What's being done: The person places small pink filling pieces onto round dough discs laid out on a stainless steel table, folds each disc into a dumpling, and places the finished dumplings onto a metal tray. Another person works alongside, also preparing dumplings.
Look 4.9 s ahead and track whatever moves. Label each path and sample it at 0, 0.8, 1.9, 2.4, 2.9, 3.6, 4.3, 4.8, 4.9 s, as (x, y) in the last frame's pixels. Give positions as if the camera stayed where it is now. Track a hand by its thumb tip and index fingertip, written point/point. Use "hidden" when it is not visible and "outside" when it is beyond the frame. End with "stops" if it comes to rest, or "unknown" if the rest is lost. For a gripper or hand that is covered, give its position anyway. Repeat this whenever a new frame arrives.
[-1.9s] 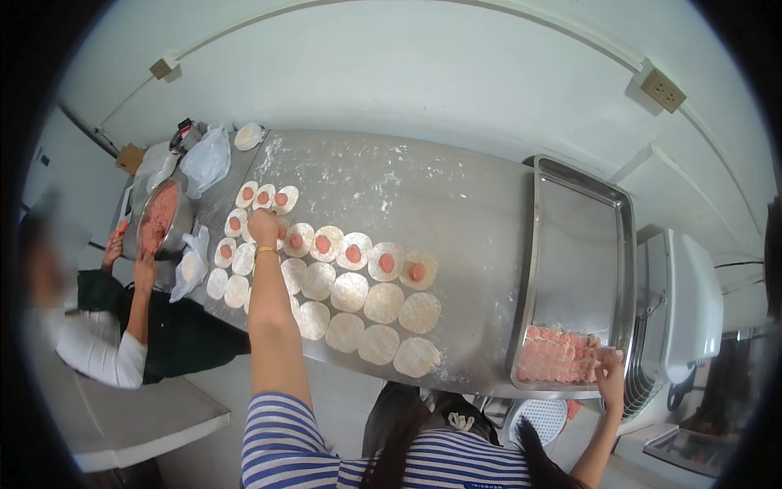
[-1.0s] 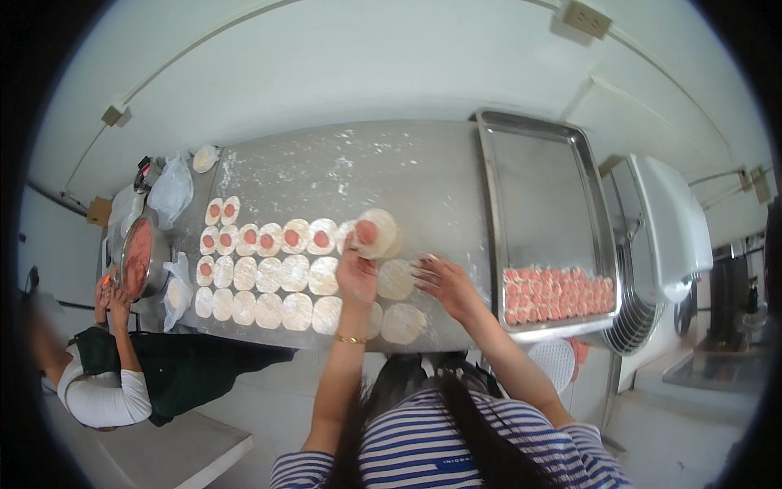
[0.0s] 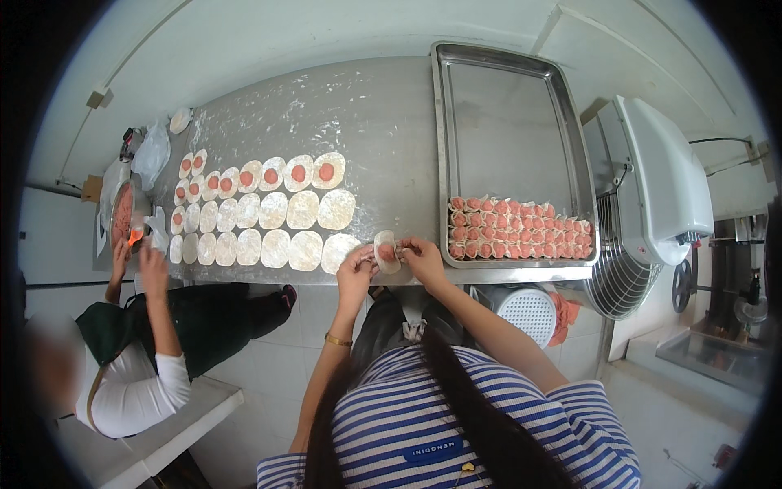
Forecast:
dough disc with pink filling (dumpling): (386, 252) (381, 244) (391, 254) (390, 253) (393, 252) (397, 250) (396, 245) (409, 233) (446, 211)
left hand: (371, 258)/(372, 246) (376, 255)/(370, 247) (396, 263)/(388, 249) (393, 262)/(386, 249) (395, 262)/(390, 250) (397, 257)/(393, 246) (392, 254)/(391, 242) (377, 255)/(377, 242) (366, 257)/(366, 244)
right hand: (402, 252)/(399, 244) (396, 250)/(395, 239) (404, 249)/(398, 242) (402, 250)/(395, 245) (407, 251)/(399, 246) (412, 249)/(402, 235) (410, 249)/(401, 234) (418, 240)/(413, 229) (451, 220)/(447, 204)

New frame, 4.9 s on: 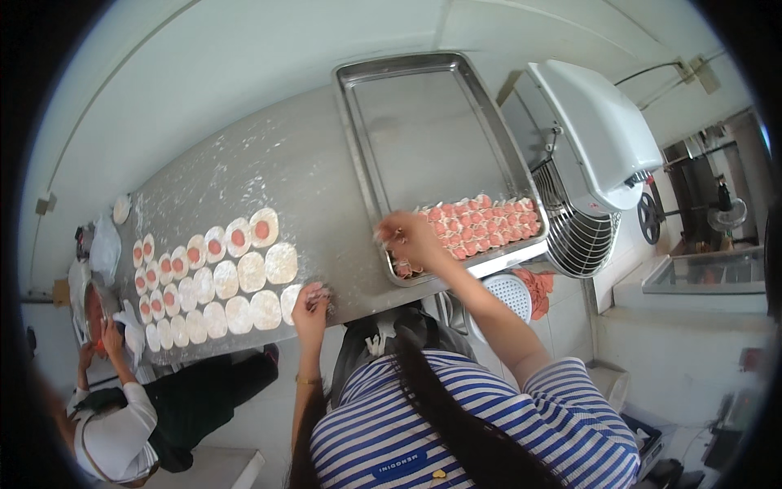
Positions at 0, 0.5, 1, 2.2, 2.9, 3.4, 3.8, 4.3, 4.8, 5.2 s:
dough disc with pink filling (dumpling): (384, 235) (490, 191) (489, 198) (491, 198) (492, 201) hidden hidden hidden hidden (494, 202)
dough disc with pink filling (dumpling): (148, 248) (148, 248) (148, 248) (148, 248) (148, 248) (148, 248) (148, 248) (148, 241) (271, 231) (338, 279)
left hand: (324, 298)/(321, 286) (335, 305)/(332, 293) (345, 307)/(342, 295) (342, 303)/(341, 293) (342, 306)/(342, 296) (190, 266)/(188, 264) (156, 259)/(153, 263) (149, 246)/(152, 245) (262, 239)/(273, 226) (323, 282)/(326, 273)
right hand: (392, 241)/(383, 227) (494, 196)/(486, 187) (498, 199)/(486, 192) (497, 196)/(478, 186) (507, 198)/(495, 194) (514, 188)/(504, 172) (508, 223)/(498, 208) (438, 207)/(426, 194) (300, 224)/(294, 226) (355, 272)/(352, 271)

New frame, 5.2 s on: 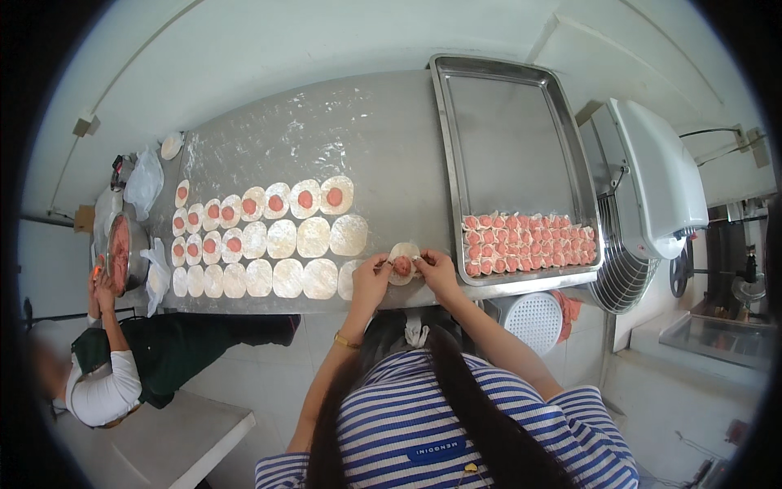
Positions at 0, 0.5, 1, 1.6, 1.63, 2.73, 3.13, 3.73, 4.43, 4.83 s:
dough disc with pink filling (dumpling): (402, 264) (402, 270) (406, 259) (409, 275) (408, 276) (411, 270) (413, 267) (402, 269) (573, 204) (568, 217)
left hand: (382, 264)/(386, 256) (395, 274)/(394, 263) (397, 269)/(393, 260) (406, 281)/(401, 272) (407, 281)/(402, 272) (413, 275)/(407, 267) (412, 276)/(406, 266) (405, 276)/(402, 266) (388, 288)/(387, 276) (402, 291)/(402, 280)
right hand: (416, 260)/(412, 259) (415, 273)/(410, 262) (420, 260)/(417, 251) (420, 269)/(412, 260) (419, 269)/(410, 261) (422, 267)/(414, 261) (426, 266)/(417, 258) (417, 273)/(408, 264) (573, 209)/(572, 198) (571, 223)/(563, 211)

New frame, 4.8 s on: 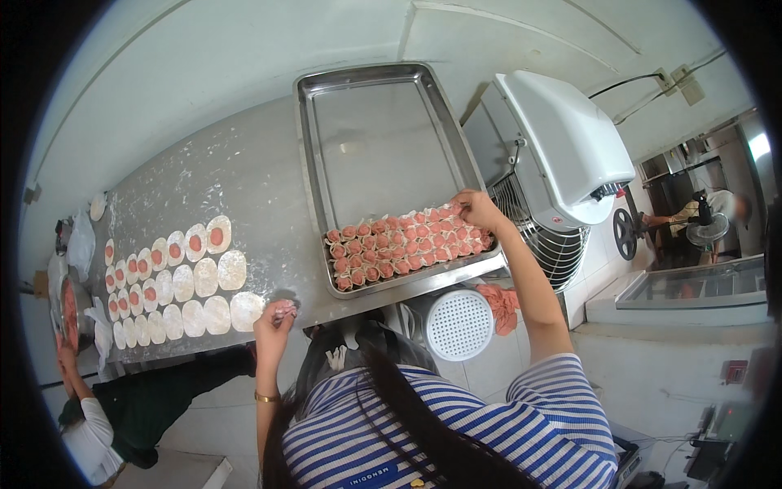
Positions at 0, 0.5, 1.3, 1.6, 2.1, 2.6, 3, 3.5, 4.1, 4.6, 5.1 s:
dough disc with pink filling (dumpling): (109, 252) (109, 252) (109, 252) (109, 252) (113, 243) (196, 219) (275, 265) (289, 297) (281, 293) (276, 287) (281, 294)
left hand: (290, 315)/(289, 304) (291, 317)/(290, 307) (128, 277)/(128, 276) (114, 268)/(113, 271) (115, 246)/(118, 245) (202, 236)/(203, 225) (263, 267)/(265, 262) (279, 302)/(276, 292) (283, 297)/(282, 293) (280, 300)/(276, 292) (293, 302)/(284, 289)
right hand: (465, 212)/(453, 202) (469, 212)/(456, 202) (477, 209)/(467, 194) (466, 235)/(456, 221) (417, 240)/(412, 224) (253, 226)/(249, 223) (300, 263)/(296, 262) (309, 289)/(309, 285) (299, 291)/(297, 282) (299, 287)/(293, 271) (302, 289)/(294, 281)

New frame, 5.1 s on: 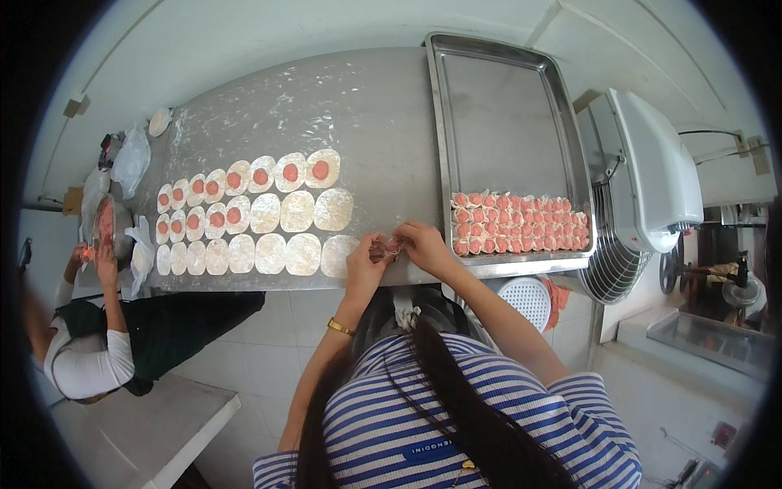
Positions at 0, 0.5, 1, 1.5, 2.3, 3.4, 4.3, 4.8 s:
dough disc with pink filling (dumpling): (391, 246) (392, 245) (390, 247) (396, 242) (499, 201) (576, 205) (569, 201) (570, 203)
left hand: (391, 255)/(384, 240) (392, 253)/(386, 242) (393, 255)/(387, 245) (393, 256)/(387, 243) (375, 252)/(373, 244) (392, 264)/(389, 257) (293, 179)/(295, 176) (302, 180)/(306, 175)
right hand: (406, 244)/(399, 234) (409, 242)/(401, 235) (407, 246)/(396, 236) (406, 243)/(400, 233) (493, 212)/(492, 193) (572, 208)/(564, 196) stops

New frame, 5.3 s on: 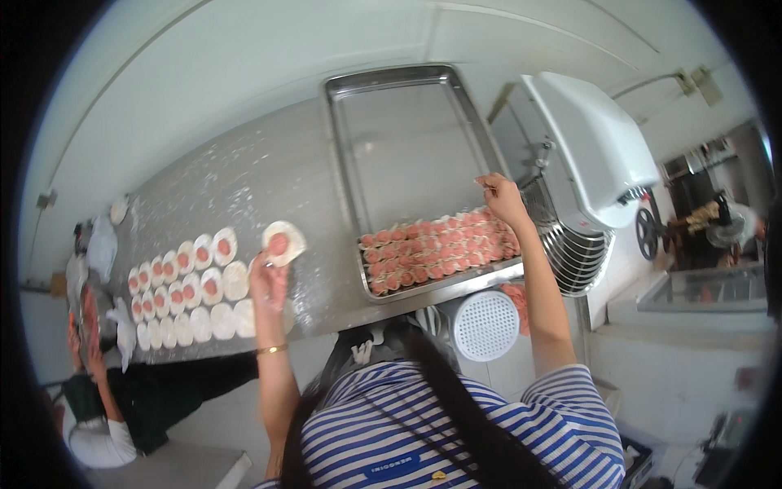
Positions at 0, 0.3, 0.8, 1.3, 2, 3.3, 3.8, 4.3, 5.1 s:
dough disc with pink filling (dumpling): (281, 243) (304, 249) (318, 284) (314, 286) (311, 280) (320, 288) (321, 288) (320, 284) (316, 282)
left hand: (262, 254)/(268, 246) (286, 260)/(287, 250) (300, 290)/(304, 284) (311, 293)/(309, 283) (310, 297)/(303, 288) (325, 295)/(314, 288) (328, 296)/(319, 288) (323, 296)/(315, 284) (320, 290)/(316, 281)
right hand: (485, 190)/(476, 180) (337, 235)/(328, 239) (331, 272)/(329, 266) (328, 284)/(326, 277) (325, 281)/(320, 272) (332, 282)/(329, 279) (331, 286)/(325, 282) (336, 280)/(322, 272) (332, 280)/(321, 272)

